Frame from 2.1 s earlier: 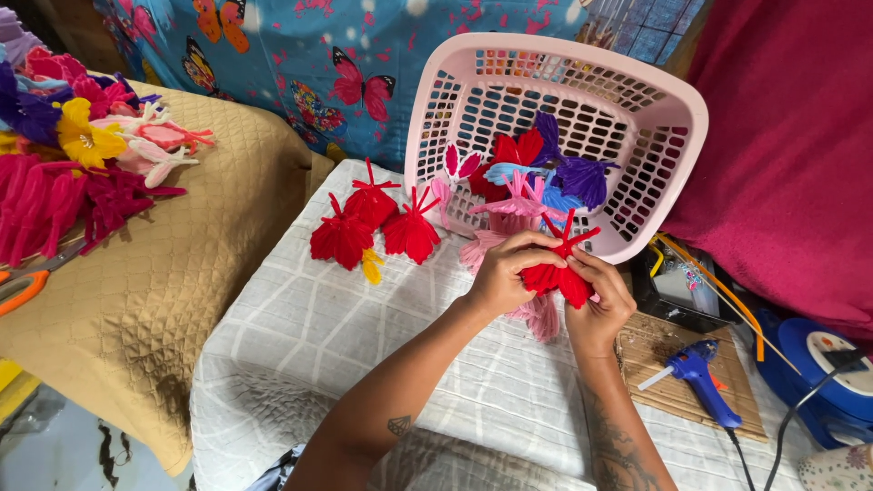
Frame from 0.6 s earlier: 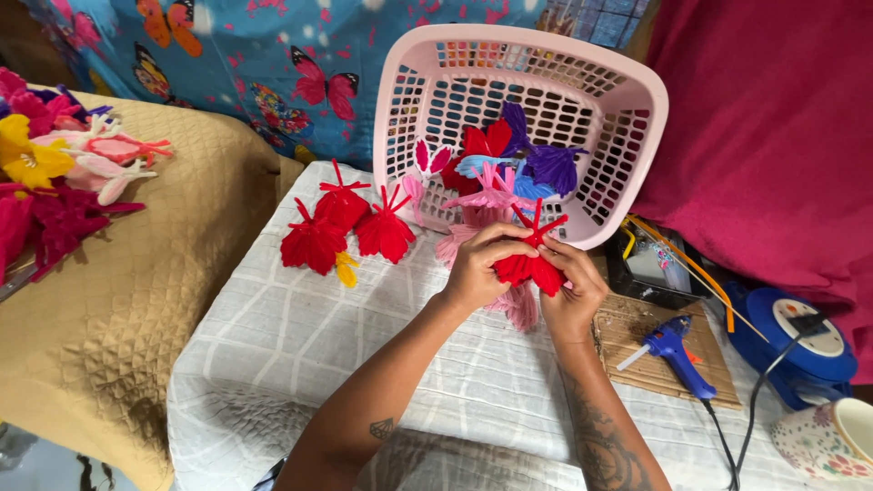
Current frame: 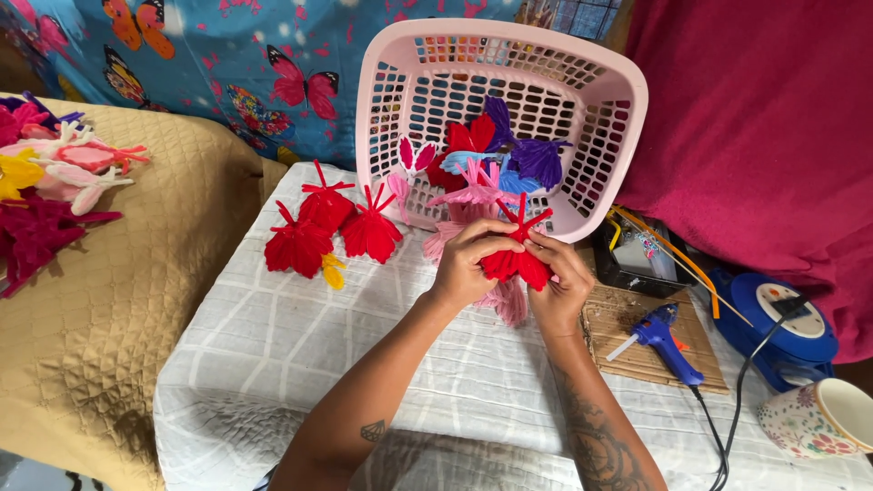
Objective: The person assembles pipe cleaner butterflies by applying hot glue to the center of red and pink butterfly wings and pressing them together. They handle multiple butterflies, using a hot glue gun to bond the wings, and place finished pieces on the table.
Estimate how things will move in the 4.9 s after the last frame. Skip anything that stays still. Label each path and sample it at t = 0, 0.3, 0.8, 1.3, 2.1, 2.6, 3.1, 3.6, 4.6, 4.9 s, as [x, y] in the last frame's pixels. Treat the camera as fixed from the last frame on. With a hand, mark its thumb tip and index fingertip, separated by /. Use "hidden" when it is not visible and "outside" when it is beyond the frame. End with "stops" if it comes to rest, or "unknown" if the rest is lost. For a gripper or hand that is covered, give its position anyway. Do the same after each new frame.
left hand: [511, 254]/[524, 251] [513, 253]/[526, 251] [518, 252]/[528, 250] [514, 251]/[527, 248] [524, 247]/[525, 245] [526, 247]/[526, 244] [531, 249]/[527, 243] [528, 252]/[526, 247] stops
right hand: [521, 248]/[522, 247] [521, 247]/[523, 246] [521, 248]/[522, 246] [524, 244]/[530, 238] [523, 246]/[527, 241] [522, 248]/[525, 244] [532, 243]/[531, 242] [527, 246]/[526, 246] [532, 242]/[540, 232] [533, 249]/[529, 238]

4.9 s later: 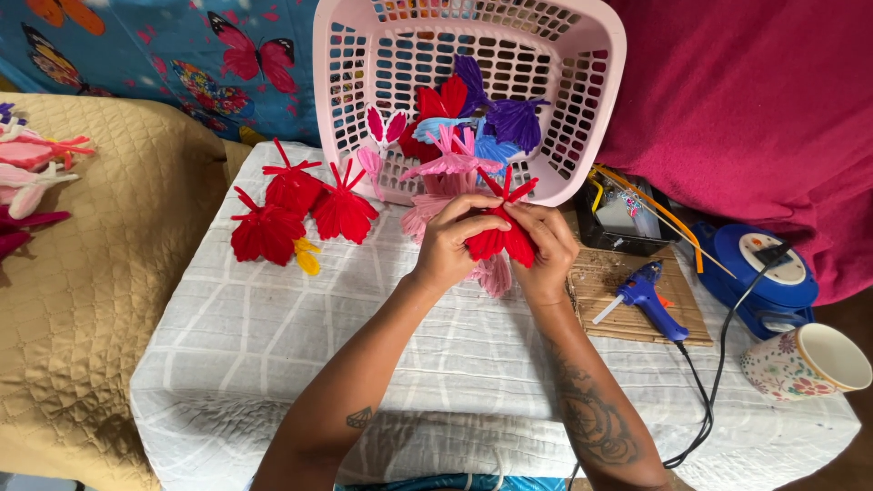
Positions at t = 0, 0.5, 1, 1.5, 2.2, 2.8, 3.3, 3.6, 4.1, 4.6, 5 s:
right hand: [510, 219]/[505, 208] [511, 221]/[504, 217] [512, 220]/[505, 211] [515, 221]/[508, 219] [515, 217]/[515, 213] [515, 217]/[521, 229] [512, 213]/[524, 203] [509, 213]/[515, 219] [509, 216]/[511, 222] [514, 218]/[505, 207] [516, 225]/[504, 216]

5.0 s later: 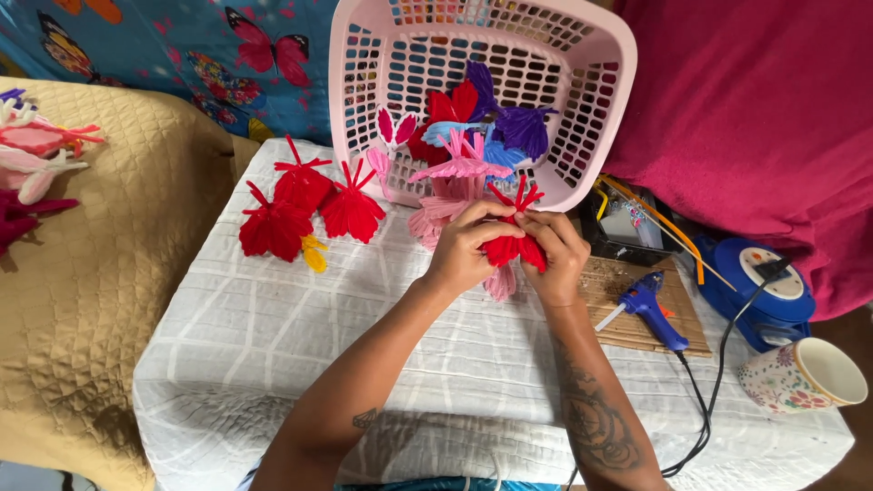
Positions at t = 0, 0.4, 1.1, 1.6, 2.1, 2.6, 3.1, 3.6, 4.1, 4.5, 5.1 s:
red pipe cleaner butterfly: [517, 235] [517, 231] [502, 221] [493, 219] [504, 231] [503, 233] [503, 236] [483, 214] [473, 205] stops
left hand: [512, 239]/[523, 234] [507, 245]/[525, 230] [499, 224]/[511, 222] [498, 211]/[493, 203] [505, 220]/[506, 215] [500, 218]/[508, 217] [496, 221]/[508, 219] [475, 202]/[472, 193] [481, 196]/[472, 192] stops
right hand: [525, 230]/[514, 221] [530, 229]/[516, 216] [509, 229]/[520, 194] [502, 237]/[517, 210] [506, 231]/[510, 218] [506, 231]/[506, 221] [506, 234]/[506, 229] [525, 222]/[538, 193] [535, 207]/[528, 193] [524, 214]/[532, 209] [528, 213]/[539, 214]

